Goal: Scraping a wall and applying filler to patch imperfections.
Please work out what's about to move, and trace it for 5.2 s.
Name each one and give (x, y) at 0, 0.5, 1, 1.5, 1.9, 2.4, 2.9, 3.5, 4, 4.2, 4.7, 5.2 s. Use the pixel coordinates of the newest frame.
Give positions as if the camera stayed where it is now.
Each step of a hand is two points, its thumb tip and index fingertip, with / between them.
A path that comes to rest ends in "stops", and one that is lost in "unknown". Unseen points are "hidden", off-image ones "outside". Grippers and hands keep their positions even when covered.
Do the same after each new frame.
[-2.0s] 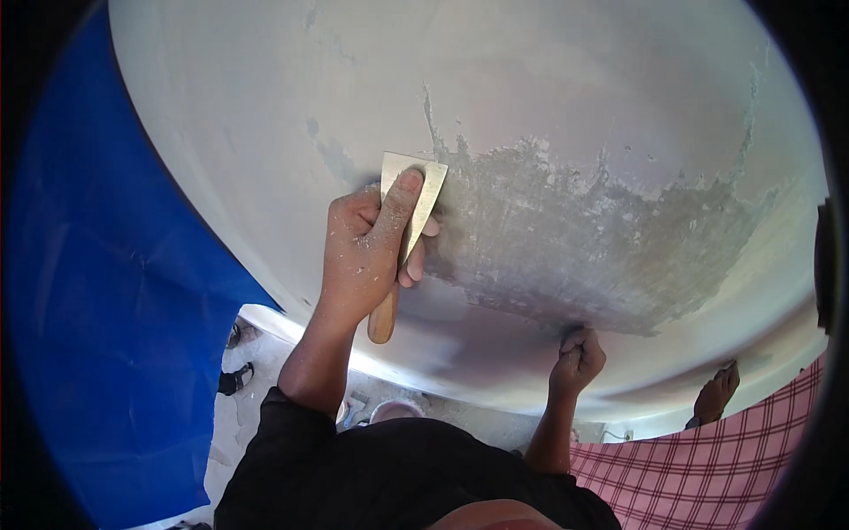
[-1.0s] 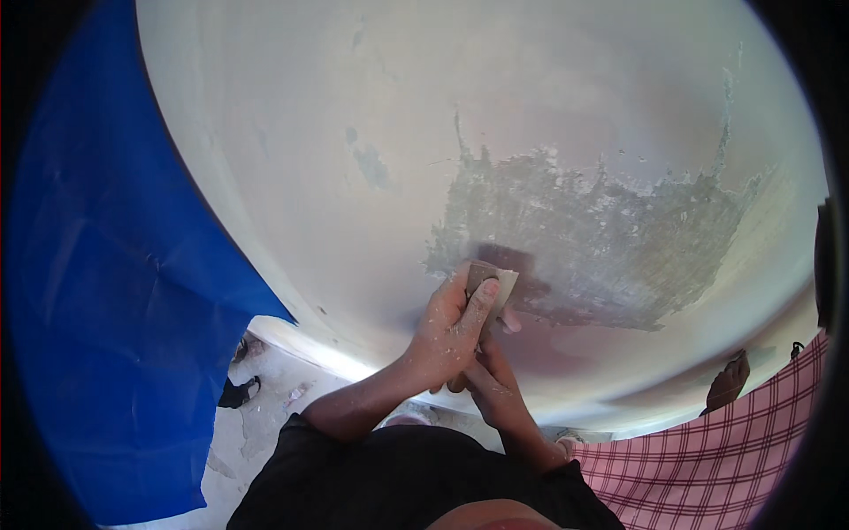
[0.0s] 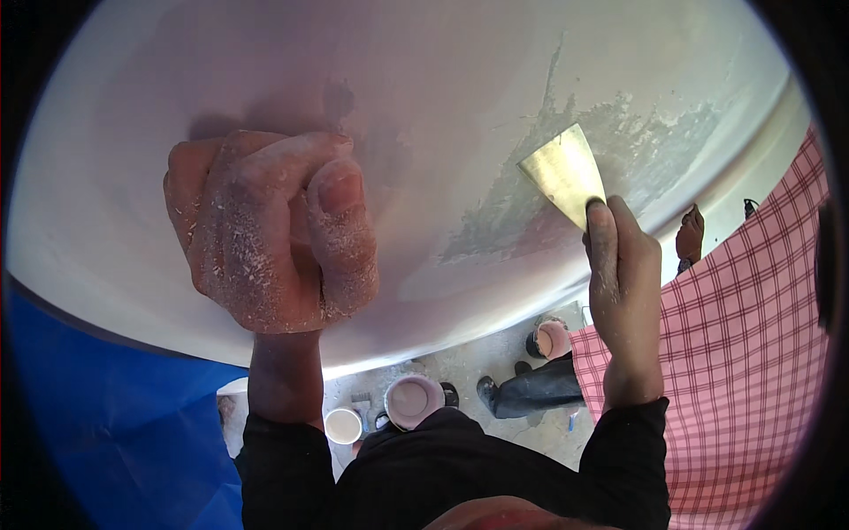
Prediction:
wood-handled metal putty knife: (577, 192) (563, 194) (556, 191) (546, 186) (552, 193) (561, 200) (562, 188) (574, 204) (556, 200) (560, 201) (557, 193) (552, 193)
left hand: (344, 157)/(334, 153) (379, 120)/(367, 154) (405, 113)/(386, 115) (399, 123)/(395, 117) (392, 134)/(382, 133) (372, 159)/(360, 154) (392, 160)/(382, 152) (411, 148)/(399, 148) (410, 152)/(402, 152) (401, 151)/(388, 153) (390, 163)/(384, 163) (378, 158)/(377, 155)
right hand: (598, 203)/(589, 236) (577, 213)/(576, 217) (576, 213)/(579, 220) (568, 208)/(565, 215) (567, 222)/(570, 232) (573, 224)/(572, 242) (573, 215)/(571, 229) (577, 221)/(580, 234) (570, 222)/(573, 235) (569, 222)/(573, 238) (562, 217)/(567, 235) (558, 223)/(565, 235)

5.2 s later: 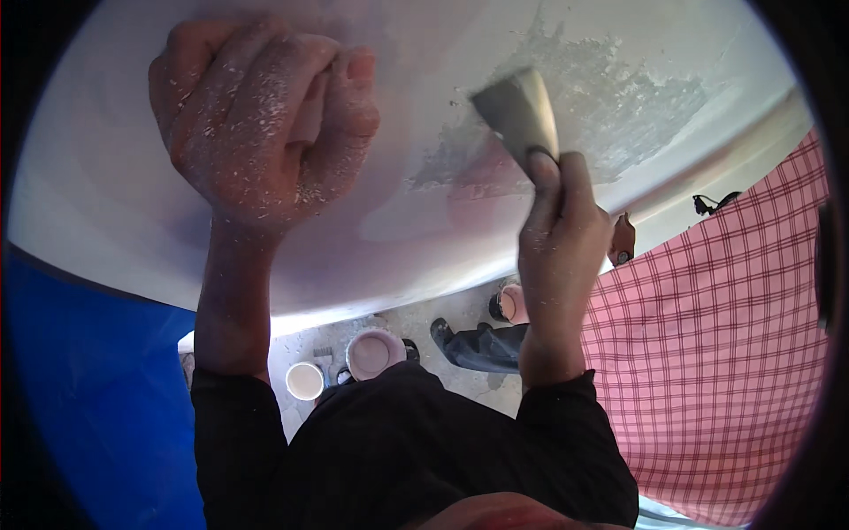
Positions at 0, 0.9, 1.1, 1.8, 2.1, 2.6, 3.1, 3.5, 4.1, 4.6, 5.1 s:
wood-handled metal putty knife: (528, 132) (460, 202) (442, 221) (371, 147) (380, 155) (432, 229) (524, 239) (538, 226) (563, 219) (566, 218) (570, 216)
left hand: (345, 59)/(345, 60) (428, 230)/(420, 228) (438, 217)/(445, 230) (370, 118)/(380, 145) (377, 131)/(393, 162) (432, 225)/(441, 249) (539, 242)/(531, 231) (550, 230)/(541, 215) (578, 212)/(567, 208) (571, 208)/(561, 206) (576, 210)/(572, 223)
right hand: (532, 162)/(538, 177) (466, 237)/(453, 234) (444, 285)/(440, 240) (495, 269)/(483, 250) (493, 263)/(480, 247) (503, 270)/(492, 259) (516, 300)/(505, 295) (546, 280)/(537, 235) (563, 257)/(570, 225) (566, 245)/(573, 206) (566, 237)/(573, 205)

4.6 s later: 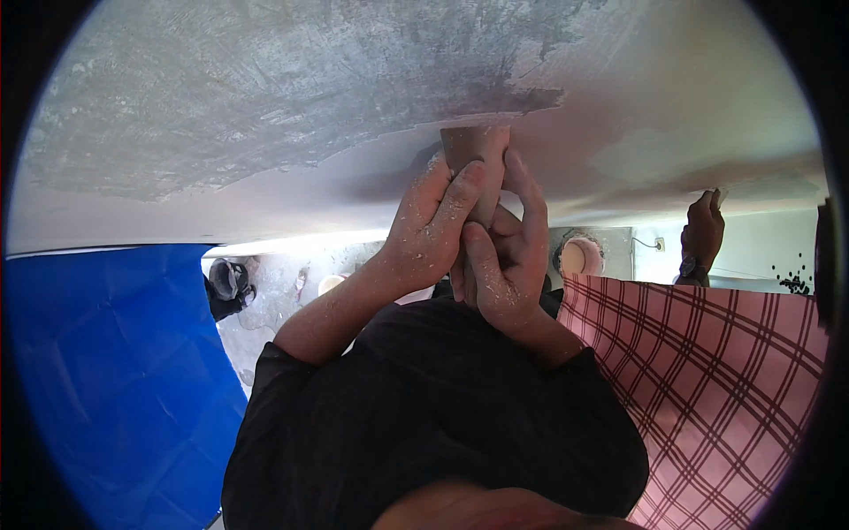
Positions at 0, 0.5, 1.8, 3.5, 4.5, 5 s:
wood-handled metal putty knife: (478, 183) (488, 180) (386, 185) (551, 171) (390, 180) (403, 181)
left hand: (467, 166)/(489, 158) (482, 172)/(495, 192) (372, 172)/(395, 192) (556, 153)/(535, 192) (371, 161)/(381, 198) (392, 163)/(401, 196)
right hand: (473, 231)/(507, 160) (480, 217)/(511, 159) (384, 218)/(407, 153) (535, 195)/(588, 153) (380, 211)/(419, 157) (390, 208)/(427, 149)

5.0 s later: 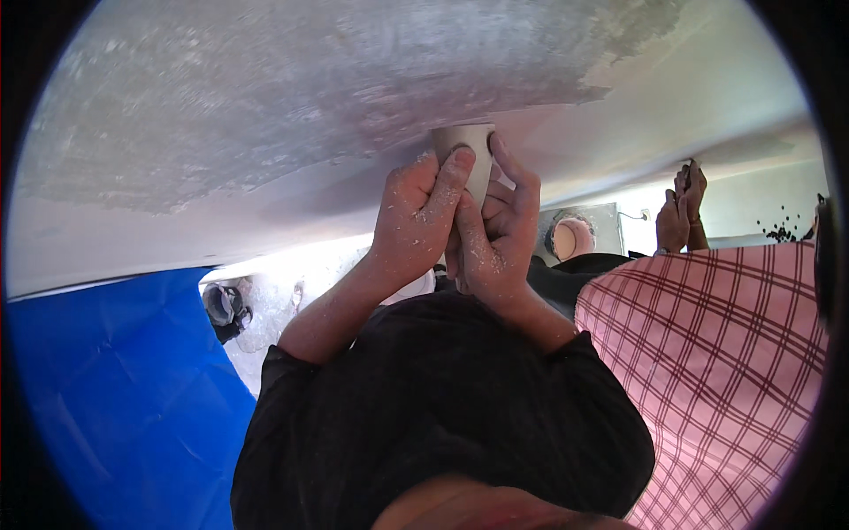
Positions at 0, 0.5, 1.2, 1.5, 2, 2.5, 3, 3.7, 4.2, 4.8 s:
wood-handled metal putty knife: (470, 175) (528, 175) (543, 153) (522, 182) (525, 153) (589, 172) (582, 164) (590, 164) (585, 143) (589, 148)
left hand: (464, 157)/(466, 189) (531, 153)/(530, 203) (540, 140)/(545, 195) (516, 169)/(516, 201) (519, 137)/(528, 186) (337, 203)/(313, 171) (403, 165)/(365, 140) (411, 158)/(337, 116) (407, 165)/(321, 111) (406, 172)/(321, 118)
right hand: (457, 202)/(487, 143) (524, 196)/(549, 142) (529, 185)/(571, 137) (509, 208)/(541, 163) (512, 178)/(554, 134) (584, 183)/(612, 143) (576, 173)/(601, 142) (589, 175)/(612, 140) (585, 153)/(611, 122) (586, 156)/(611, 128)

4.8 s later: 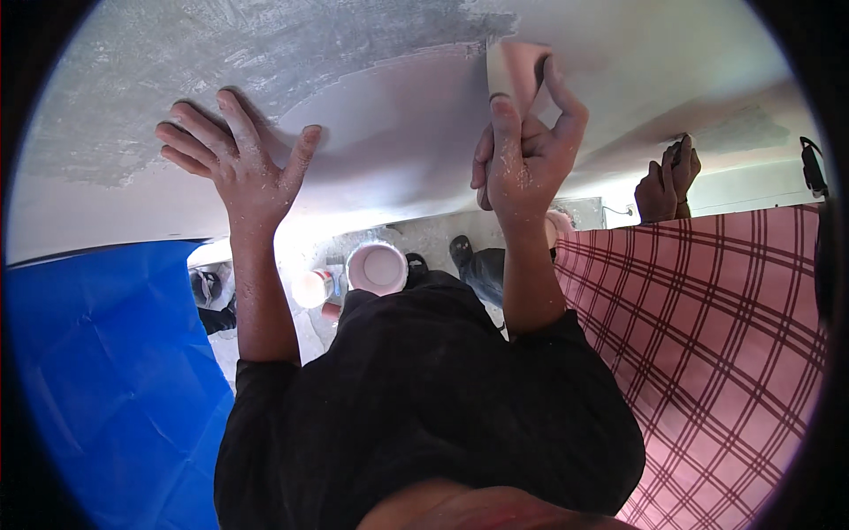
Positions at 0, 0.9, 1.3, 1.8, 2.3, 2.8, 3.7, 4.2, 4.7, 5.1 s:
wood-handled metal putty knife: (509, 95) (517, 105) (514, 112) (512, 99) (517, 95) (529, 96) (531, 86) (568, 71) (275, 266) (216, 285)
left hand: (322, 138)/(225, 91) (329, 143)/(235, 97) (325, 148)/(241, 104) (316, 150)/(237, 112) (303, 158)/(246, 122) (312, 156)/(253, 123) (309, 166)/(258, 135) (224, 148)/(156, 114) (227, 281)/(214, 245) (168, 277)/(174, 272)
right hand: (504, 103)/(539, 73) (510, 110)/(540, 83) (507, 115)/(538, 89) (504, 108)/(537, 80) (508, 106)/(540, 81) (518, 108)/(551, 87) (517, 96)/(551, 65) (561, 70)/(604, 43) (289, 305)/(281, 170) (235, 306)/(200, 249)

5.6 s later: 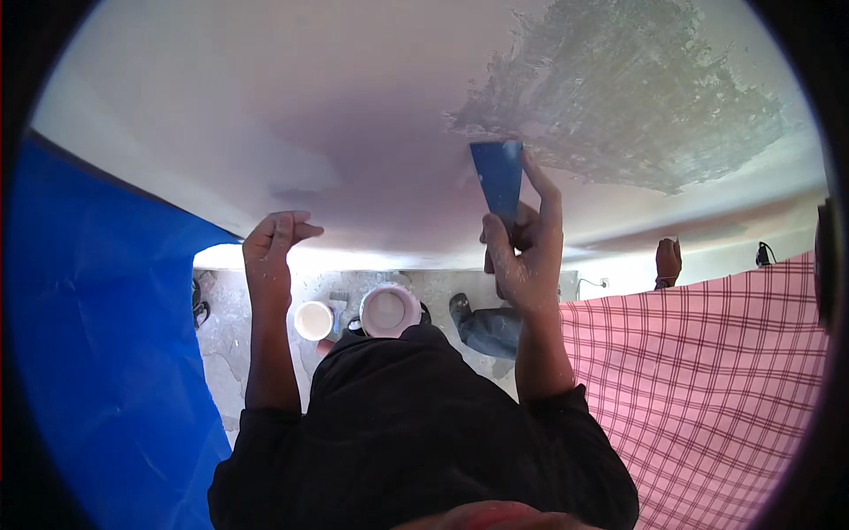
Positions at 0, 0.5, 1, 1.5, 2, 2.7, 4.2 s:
wood-handled metal putty knife: (500, 193) (488, 194) (488, 182) (476, 182) (487, 179) (488, 174) (486, 237)
left hand: (288, 217)/(304, 222) (282, 163)/(255, 120) (302, 140)/(280, 107) (288, 146)/(260, 114) (346, 181)/(314, 134) (361, 190)/(328, 132) (487, 217)/(488, 226)
right hand: (492, 215)/(529, 159) (485, 201)/(514, 164) (487, 187)/(517, 157) (473, 185)/(506, 155) (486, 185)/(519, 157) (487, 178)/(513, 152) (671, 242)/(691, 240)

